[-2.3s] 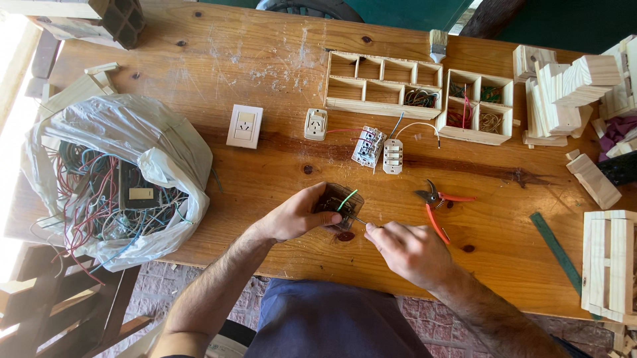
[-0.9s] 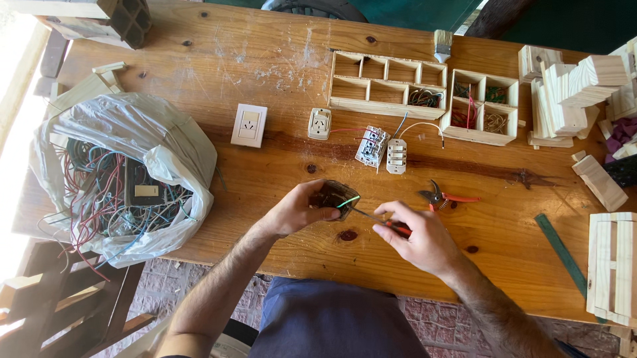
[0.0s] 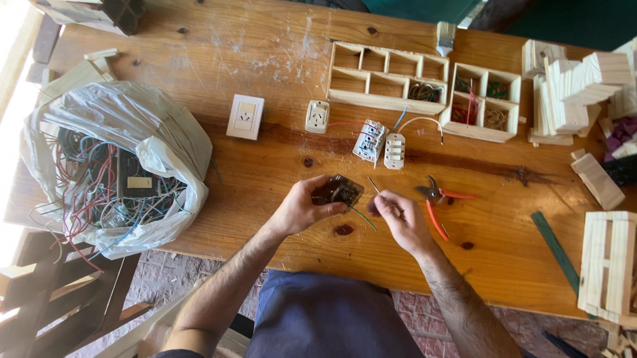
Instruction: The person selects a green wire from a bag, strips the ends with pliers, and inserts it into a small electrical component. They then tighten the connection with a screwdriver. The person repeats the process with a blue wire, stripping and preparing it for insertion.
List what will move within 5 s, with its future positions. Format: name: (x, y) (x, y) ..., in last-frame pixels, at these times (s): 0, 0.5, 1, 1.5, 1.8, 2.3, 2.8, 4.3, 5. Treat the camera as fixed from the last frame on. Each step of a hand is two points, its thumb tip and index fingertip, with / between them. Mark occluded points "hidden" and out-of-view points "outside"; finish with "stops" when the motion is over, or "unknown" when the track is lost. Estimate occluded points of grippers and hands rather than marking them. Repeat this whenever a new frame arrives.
dark electrical socket with green wire: (338, 192) (348, 192) (357, 205) (366, 219) (365, 219) (358, 210) (343, 207) hidden (335, 202)
left hand: (349, 212)/(347, 185) (348, 205)/(346, 193) (356, 218)/(354, 195) (358, 231)/(358, 213) (359, 232)/(360, 215) (353, 225)/(348, 206) (331, 207)/(333, 199) (255, 223)/(255, 219) (158, 248)/(157, 243)
right hand: (372, 199)/(368, 214) (363, 211)/(365, 216) (362, 215)/(369, 186) (371, 218)/(374, 215) (372, 221)/(372, 215) (368, 222)/(374, 202) (357, 215)/(359, 194) (288, 208)/(287, 208) (215, 222)/(213, 224)

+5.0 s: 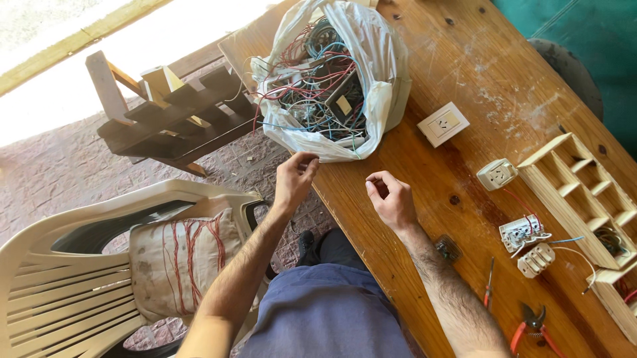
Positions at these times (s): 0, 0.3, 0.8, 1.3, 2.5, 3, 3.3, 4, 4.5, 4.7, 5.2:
orange-handled cutting pliers: (532, 326) (532, 326) (532, 326) (532, 326) (533, 326) (524, 330) (521, 325) (422, 225) (366, 201) (357, 198) (355, 198)
blue wire: (286, 127) (285, 128) (305, 139) (350, 151) (399, 160) (393, 161) (388, 166) (371, 168) (358, 158) (360, 158) (365, 160)
left hand: (315, 161)/(316, 156) (303, 139)/(304, 134) (283, 149)/(286, 150) (352, 179)/(352, 176) (434, 195)/(431, 196) (423, 196)/(421, 200) (415, 204)/(416, 203) (367, 206)/(371, 181) (331, 191)/(347, 168) (327, 191)/(346, 164) (331, 195)/(354, 169)
right hand: (370, 182)/(367, 182) (353, 166)/(351, 165) (347, 157)/(345, 158) (350, 187)/(350, 202) (528, 330)/(550, 328) (508, 344)/(549, 348) (510, 343)/(536, 339) (415, 234)/(420, 233) (353, 207)/(359, 207) (343, 203)/(346, 200) (344, 208)/(343, 198)

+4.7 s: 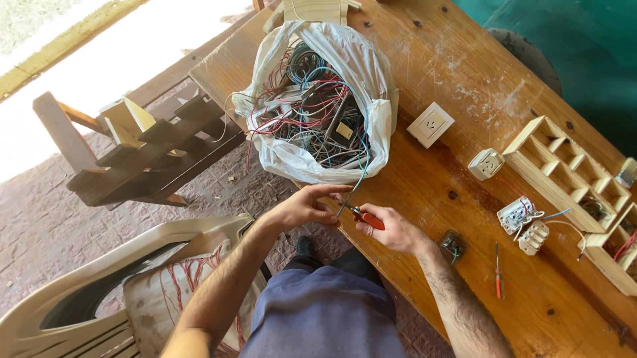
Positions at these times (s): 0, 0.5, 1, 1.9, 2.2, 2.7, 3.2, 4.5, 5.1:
orange-handled cutting pliers: (364, 216) (362, 215) (355, 212) (355, 214) (353, 216) (356, 221) (360, 218) (372, 208) (360, 200)
left hand: (337, 218)/(349, 187) (341, 221)/(357, 189) (339, 221)/(353, 190) (339, 212)/(350, 186) (340, 216)/(351, 198) (343, 220)/(354, 203) (340, 215)/(345, 181) (330, 221)/(334, 215) (338, 219)/(337, 217)
right hand: (356, 227)/(356, 222) (358, 231)/(352, 220) (359, 226)/(349, 216) (362, 232)/(342, 217) (359, 232)/(336, 213) (345, 229)/(351, 228) (346, 228)/(343, 221) (354, 213)/(356, 215) (344, 202)/(343, 206)

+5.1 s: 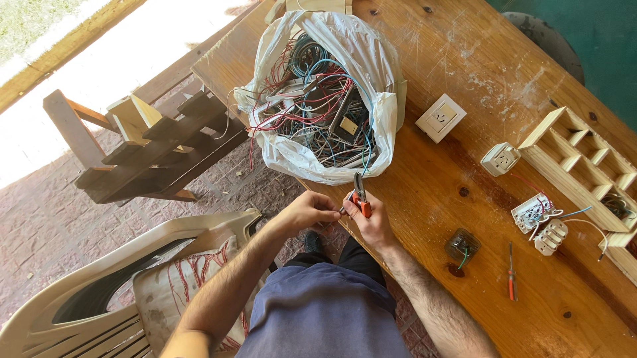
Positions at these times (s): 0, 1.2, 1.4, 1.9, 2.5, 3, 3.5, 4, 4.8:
orange-handled cutting pliers: (361, 199) (379, 219) (374, 239) (373, 238) (369, 234) (368, 234) (363, 233) (360, 230) (356, 229)
blue wire: (366, 167) (365, 180) stops
left hand: (340, 217)/(340, 215) (345, 221)/(348, 208) (348, 225)/(352, 211) (351, 227)/(357, 212) (352, 230)/(358, 213) (349, 230)/(357, 214) (348, 231)/(357, 214) (345, 229)/(356, 212) (342, 228)/(354, 209)
right hand: (346, 200)/(345, 204) (367, 230)/(362, 217) (365, 248)/(361, 242) (364, 248)/(366, 251) (358, 243)/(361, 245) (359, 242)/(361, 246) (353, 243)/(353, 242) (360, 249)/(349, 239) (358, 251)/(346, 239)

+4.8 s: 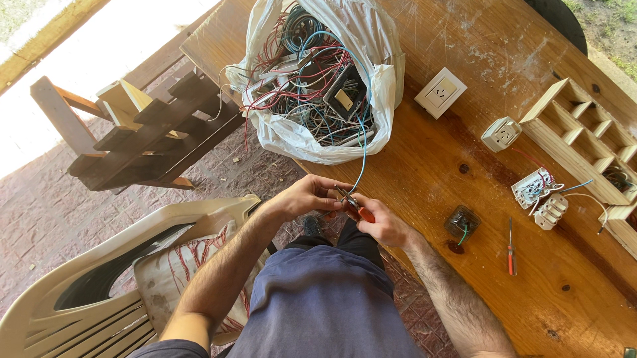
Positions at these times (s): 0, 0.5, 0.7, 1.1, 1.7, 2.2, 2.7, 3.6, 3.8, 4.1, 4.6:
right hand: (359, 228)/(346, 216) (358, 227)/(345, 214) (360, 230)/(348, 217) (356, 229)/(344, 212) (357, 229)/(347, 215) (355, 230)/(342, 211) (356, 228)/(344, 212) (350, 230)/(337, 209) (354, 228)/(344, 213) (356, 228)/(346, 214) (352, 232)/(337, 197)

